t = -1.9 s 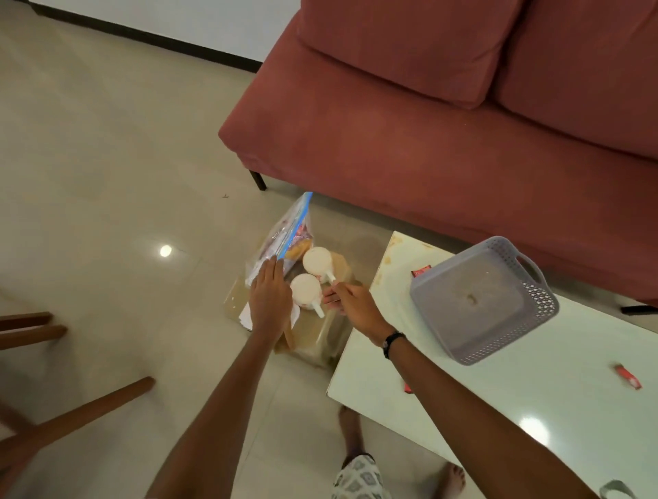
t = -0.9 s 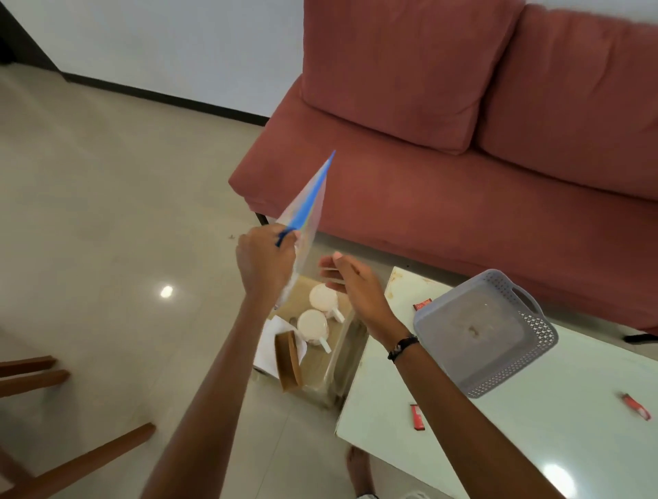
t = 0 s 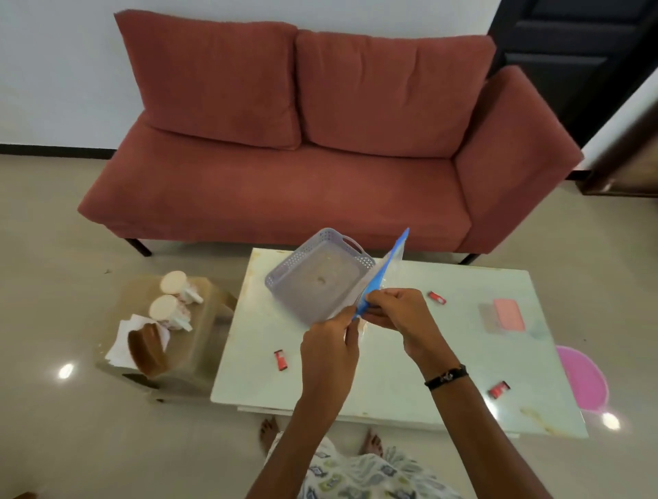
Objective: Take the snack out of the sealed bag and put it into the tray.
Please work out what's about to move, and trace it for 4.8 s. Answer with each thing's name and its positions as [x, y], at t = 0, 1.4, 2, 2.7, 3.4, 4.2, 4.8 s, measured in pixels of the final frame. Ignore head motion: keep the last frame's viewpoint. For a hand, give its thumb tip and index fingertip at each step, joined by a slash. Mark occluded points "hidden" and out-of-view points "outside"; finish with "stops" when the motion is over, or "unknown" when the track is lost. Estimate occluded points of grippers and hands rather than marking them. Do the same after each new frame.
clear zip bag with blue seal: [374, 285] [406, 324] [368, 329] [365, 334] [393, 361] [389, 355] [399, 382]
left hand: [360, 315]/[355, 305] [411, 324]/[418, 307] [337, 281]/[350, 286] [342, 266]/[349, 261] [394, 337]/[402, 339] [402, 374]/[410, 394] [411, 401]/[417, 422]
right hand: [367, 297]/[363, 302] [427, 294]/[418, 304] [442, 325]/[421, 333] [406, 352]/[408, 354] [410, 340]/[393, 348] [404, 379]/[409, 394] [414, 405]/[426, 429]

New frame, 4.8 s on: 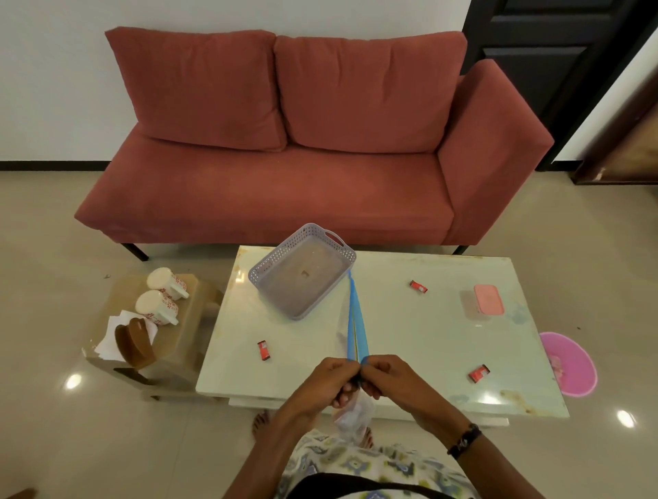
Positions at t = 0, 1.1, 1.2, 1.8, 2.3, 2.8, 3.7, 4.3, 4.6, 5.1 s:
clear zip bag with blue seal: [355, 355] [348, 328] [350, 331] [352, 325] [355, 341] [353, 349] [354, 352] [352, 349] [336, 317] [292, 242]
salted peanuts packet: hidden hidden hidden hidden [348, 328] [347, 320] [342, 331] [339, 337] [328, 289] [318, 175]
red and yellow bhujia packet: hidden hidden hidden [358, 359] [347, 364] [345, 358] [333, 360] [339, 368] hidden hidden
left hand: [357, 366]/[361, 385] [348, 327]/[344, 340] [347, 324]/[342, 341] [350, 331]/[345, 345] [341, 320]/[333, 327] [336, 296]/[332, 301] [322, 285]/[325, 290] [312, 287]/[317, 293] [287, 271]/[297, 284] [250, 220]/[261, 234]
right hand: [360, 370]/[365, 389] [353, 336]/[359, 355] [354, 338]/[361, 356] [357, 307]/[357, 316] [372, 322]/[373, 326] [359, 305]/[358, 310] [342, 332]/[334, 331] [355, 329]/[348, 332] [328, 266]/[319, 266] [331, 154]/[330, 150]

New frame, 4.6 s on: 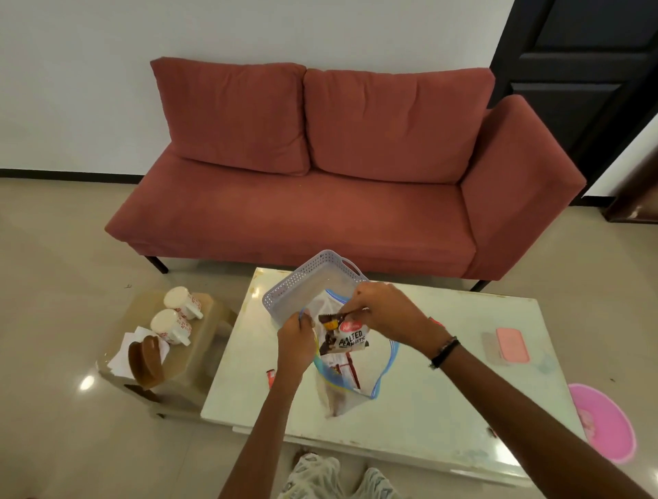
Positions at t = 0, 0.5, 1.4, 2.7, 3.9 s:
clear zip bag with blue seal: [350, 365] [310, 276] [308, 286] [298, 297] [304, 286]
salted peanuts packet: [343, 333] [338, 211] [332, 266] [325, 262] [325, 262]
red and yellow bhujia packet: hidden hidden [303, 307] [298, 318] [352, 276]
left hand: [303, 311]/[312, 325] [269, 252]/[279, 266] [282, 272]/[291, 279] [282, 300]/[281, 301] [293, 287]/[287, 274]
right hand: [345, 312]/[336, 310] [355, 195]/[354, 190] [339, 256]/[336, 257] [300, 308]/[302, 312] [353, 266]/[356, 267]

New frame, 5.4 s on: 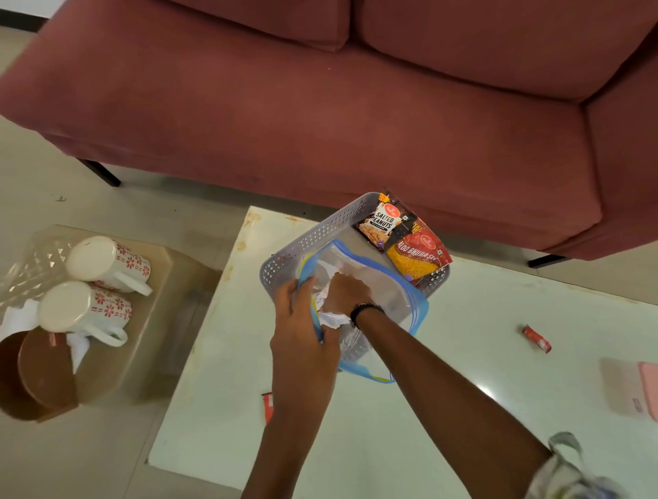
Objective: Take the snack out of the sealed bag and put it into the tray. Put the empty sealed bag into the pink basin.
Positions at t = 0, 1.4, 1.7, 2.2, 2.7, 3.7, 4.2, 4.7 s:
clear zip bag with blue seal: [362, 309] [348, 314] [370, 330] [349, 310] [346, 312] [351, 302] [387, 331] [471, 455]
red and yellow bhujia packet: [331, 303] [345, 300] [367, 301] [468, 218] [395, 252] [382, 252] stops
left hand: [329, 312]/[312, 270] [346, 317]/[310, 278] [371, 330]/[338, 283] [339, 321]/[320, 278] [336, 322]/[315, 279] [342, 315]/[319, 272] [422, 359]/[302, 277] [424, 441]/[400, 389]
right hand: [328, 300]/[334, 290] [360, 308]/[357, 312] [371, 310]/[378, 304] [506, 198]/[508, 179] [411, 240]/[408, 238] [408, 282]/[407, 262] [459, 356]/[451, 339] [564, 395]/[536, 392]

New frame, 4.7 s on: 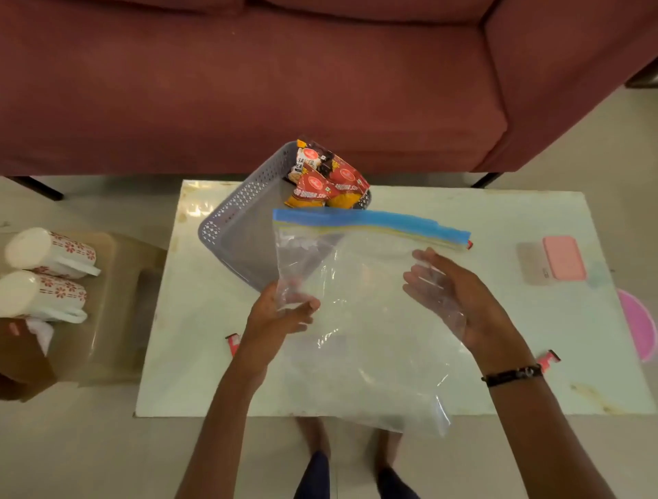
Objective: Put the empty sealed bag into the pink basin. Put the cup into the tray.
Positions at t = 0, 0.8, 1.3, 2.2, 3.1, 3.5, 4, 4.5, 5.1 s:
clear zip bag with blue seal: [368, 314] [652, 308] outside [603, 314] [629, 307] [629, 307] hidden hidden hidden
left hand: [325, 308]/[308, 281] [581, 305]/[581, 291] outside [643, 319]/[645, 313] [518, 291]/[522, 284] [333, 308]/[339, 299] [187, 305]/[197, 292] [49, 340]/[55, 332] [60, 307]/[67, 307]
right hand: [427, 248]/[410, 253] outside outside [584, 338]/[578, 341] [559, 269]/[548, 269] [383, 271]/[372, 275] [277, 246]/[265, 249] [127, 272]/[117, 281] [71, 266]/[73, 271]

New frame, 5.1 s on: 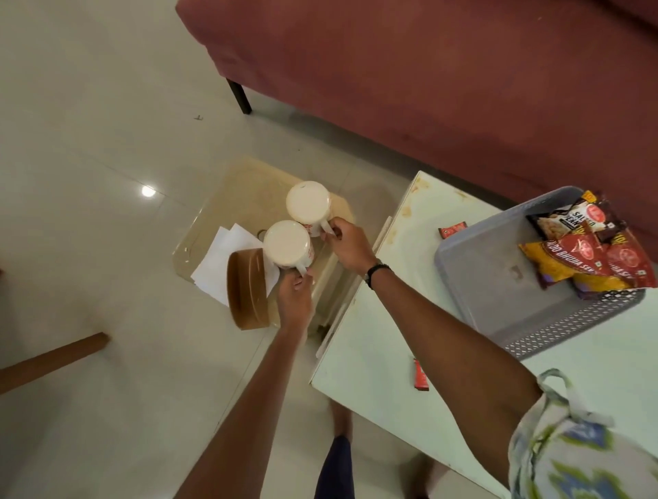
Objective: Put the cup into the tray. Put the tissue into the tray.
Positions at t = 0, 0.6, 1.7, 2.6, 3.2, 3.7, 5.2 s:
white mug with red flowers: [288, 246] [402, 251] [516, 243] [527, 242] [521, 245] stops
white mug with red flowers: [309, 206] [477, 242] [571, 292] [542, 290] stops
brown tissue holder: [250, 289] [250, 289] [250, 289] [250, 289] [250, 289] [250, 289] [386, 277]
left hand: [312, 271]/[310, 270] [412, 284]/[418, 284] [488, 271]/[489, 265] [489, 258]/[492, 252] [480, 282]/[487, 270] [324, 297]/[326, 282] [392, 308]/[383, 267]
right hand: [326, 232]/[322, 235] [477, 279]/[475, 284] [543, 319]/[559, 336] [501, 298]/[500, 295] [524, 312]/[526, 307] [363, 288]/[359, 285] [409, 304]/[396, 294]

